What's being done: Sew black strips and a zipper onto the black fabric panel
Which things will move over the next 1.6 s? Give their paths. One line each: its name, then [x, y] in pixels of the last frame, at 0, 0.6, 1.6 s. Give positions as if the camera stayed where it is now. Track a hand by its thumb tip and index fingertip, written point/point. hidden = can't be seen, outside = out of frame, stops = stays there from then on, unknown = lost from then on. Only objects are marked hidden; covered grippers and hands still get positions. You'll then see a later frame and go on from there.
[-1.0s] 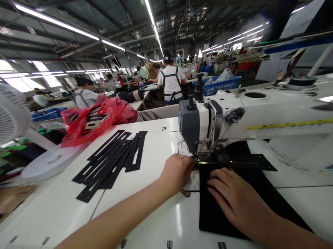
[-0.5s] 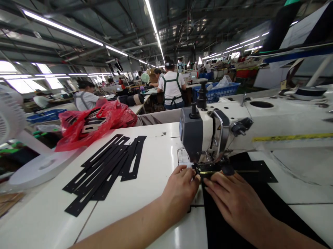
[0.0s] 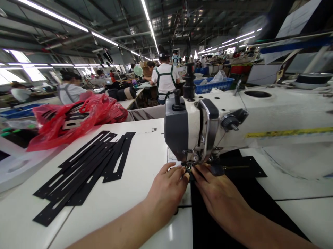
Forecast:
black fabric panel with zipper: [237, 197] [234, 193] [235, 190]

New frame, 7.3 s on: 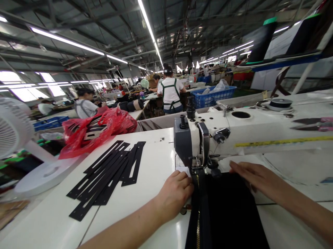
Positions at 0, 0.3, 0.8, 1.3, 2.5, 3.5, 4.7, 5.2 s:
black fabric panel with zipper: [224, 211] [229, 209] [223, 204] [224, 209] [230, 207] [229, 206] [235, 221] [235, 213]
left hand: [192, 191]/[192, 194] [194, 190]/[192, 194] [189, 187]/[193, 187] [195, 189]/[198, 185] [195, 195]/[199, 187] [198, 219]/[208, 221] [196, 238]/[199, 243] [196, 218]/[205, 214]
right hand: [232, 163]/[236, 180] [229, 169]/[229, 171] [208, 191]/[198, 179] [209, 189]/[197, 178] [215, 197]/[204, 186] outside/[214, 232] [269, 201]/[249, 192] [232, 167]/[226, 164]

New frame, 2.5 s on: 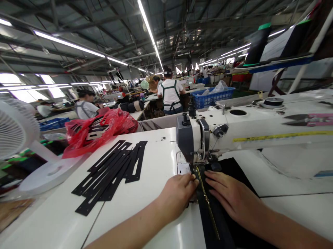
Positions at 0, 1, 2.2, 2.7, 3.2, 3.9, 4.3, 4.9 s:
black fabric panel with zipper: [229, 199] [228, 196] [234, 211] [234, 205] [232, 198] [232, 205] [231, 204] [227, 200]
left hand: [196, 189]/[200, 182] [199, 210]/[209, 211] [198, 227]/[201, 231] [197, 210]/[205, 205] [198, 215]/[205, 202] [198, 217]/[204, 197] [199, 215]/[199, 192] [196, 196]/[202, 185]
right hand: [215, 190]/[205, 181] [231, 236]/[214, 220] [265, 192]/[247, 185] [231, 162]/[225, 161] [231, 163]/[229, 165] [238, 160]/[238, 164] [230, 169]/[227, 169] [206, 189]/[205, 188]

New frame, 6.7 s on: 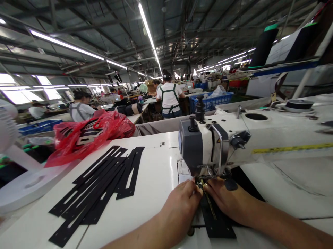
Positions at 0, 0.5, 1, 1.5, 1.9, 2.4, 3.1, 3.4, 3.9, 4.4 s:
black fabric panel with zipper: [232, 199] [230, 199] [231, 197] [236, 196] [238, 195] [233, 188] [231, 186] [228, 181] [225, 180] [225, 179]
left hand: [201, 198]/[206, 195] [210, 211]/[211, 200] [203, 215]/[211, 200] [205, 208]/[198, 198] [207, 212]/[207, 212] [200, 197]/[200, 199] [202, 202]/[204, 202] [199, 194]/[202, 194] [198, 191]/[199, 192] [197, 190]/[199, 192]
right hand: [208, 184]/[204, 187] [211, 179]/[207, 186] [211, 178]/[210, 182] [212, 188]/[221, 200] [228, 225]/[209, 212] [218, 203]/[202, 195] [226, 203]/[207, 197] [224, 191]/[205, 188] [218, 187]/[204, 185] [216, 185]/[205, 186]

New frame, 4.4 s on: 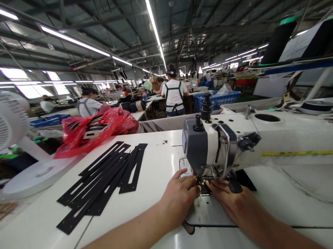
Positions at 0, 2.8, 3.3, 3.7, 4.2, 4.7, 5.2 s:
black fabric panel with zipper: [229, 181] [258, 225] [269, 232] [258, 224] [256, 221] [255, 221] [253, 214]
left hand: [199, 190]/[201, 193] outside outside [214, 213]/[216, 211] [202, 199]/[204, 195] [203, 196]/[205, 196] [202, 193]/[204, 192]

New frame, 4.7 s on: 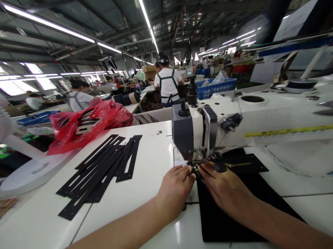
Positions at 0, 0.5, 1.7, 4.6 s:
black fabric panel with zipper: [239, 195] [238, 189] [235, 185] hidden
left hand: [194, 178]/[196, 178] [194, 176]/[196, 174] [192, 172]/[195, 175] [134, 194]/[141, 184]

